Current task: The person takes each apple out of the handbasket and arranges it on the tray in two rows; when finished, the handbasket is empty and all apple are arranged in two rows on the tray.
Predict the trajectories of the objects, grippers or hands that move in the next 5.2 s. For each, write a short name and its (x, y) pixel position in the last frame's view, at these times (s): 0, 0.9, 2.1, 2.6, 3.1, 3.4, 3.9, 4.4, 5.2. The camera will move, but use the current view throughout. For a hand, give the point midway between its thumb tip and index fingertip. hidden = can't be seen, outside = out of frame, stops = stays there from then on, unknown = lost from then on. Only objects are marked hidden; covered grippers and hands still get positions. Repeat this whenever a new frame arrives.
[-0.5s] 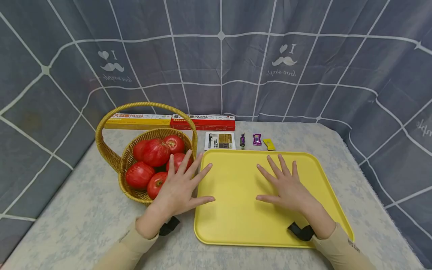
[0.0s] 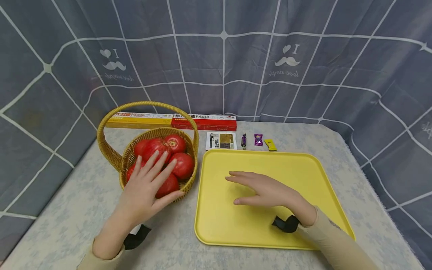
red apple: (157, 149) (157, 149) (158, 156) (195, 164) (218, 157) stops
left hand: (177, 176) (127, 176) stops
right hand: (229, 190) (156, 151) (153, 157) (190, 163) (215, 155) (216, 156) (215, 157) (214, 148) (167, 155)

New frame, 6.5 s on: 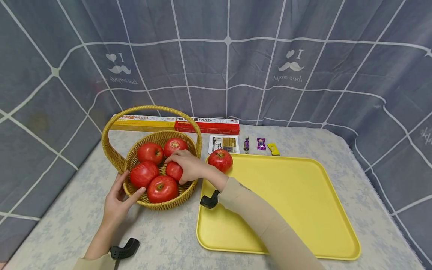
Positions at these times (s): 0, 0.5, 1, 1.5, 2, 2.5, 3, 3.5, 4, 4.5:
red apple: (178, 170) (180, 170) (230, 155) (269, 156) (271, 160) (265, 163) stops
right hand: (170, 173) (174, 171) (223, 154) (263, 150) (264, 157) (258, 158) (261, 152) (225, 141) (165, 168) (155, 189)

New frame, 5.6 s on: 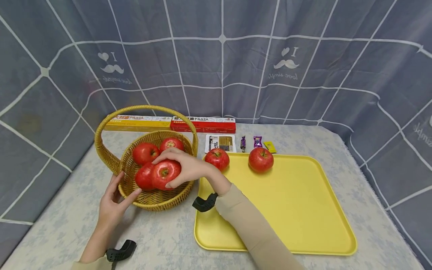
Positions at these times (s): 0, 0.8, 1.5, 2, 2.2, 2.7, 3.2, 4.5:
red apple: (166, 175) (261, 141) (302, 153) (308, 160) stops
red apple: (146, 178) (146, 178) (146, 178) (146, 178) (146, 178) (146, 178) (146, 178) (162, 186)
right hand: (158, 176) (256, 138) (300, 143) (304, 151) (308, 148) (281, 126) (203, 135) (153, 182)

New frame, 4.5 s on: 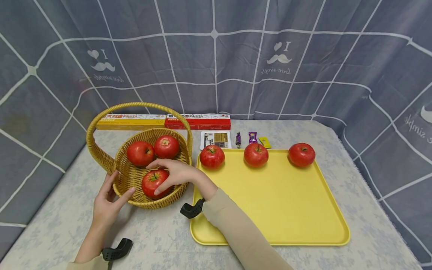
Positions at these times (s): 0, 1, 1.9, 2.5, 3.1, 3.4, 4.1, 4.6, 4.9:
red apple: (157, 184) (167, 172) (208, 197) (210, 213) (207, 217) stops
right hand: (148, 181) (162, 172) (204, 201) (206, 215) (183, 174) (149, 150) (141, 136) (153, 140) (154, 141)

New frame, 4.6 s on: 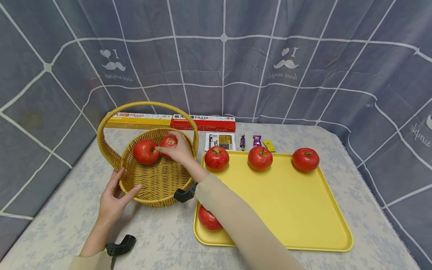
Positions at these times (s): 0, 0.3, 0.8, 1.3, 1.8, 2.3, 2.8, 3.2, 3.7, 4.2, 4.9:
red apple: (170, 145) (170, 146) (168, 162) (164, 157) (160, 151) (214, 167) (259, 185) (268, 198) (273, 204) (276, 211) (280, 216)
right hand: (160, 139) (161, 140) (157, 154) (153, 154) (154, 145) (203, 166) (252, 187) (263, 202) (268, 209) (272, 216) (276, 220)

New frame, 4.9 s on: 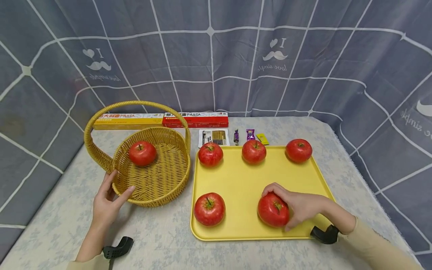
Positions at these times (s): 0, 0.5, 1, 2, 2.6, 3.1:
red apple: (142, 153) (142, 153) (142, 153) (138, 165) (146, 173) (214, 166)
right hand: (271, 213) (223, 158) (139, 141) (131, 163) (140, 175) (210, 167)

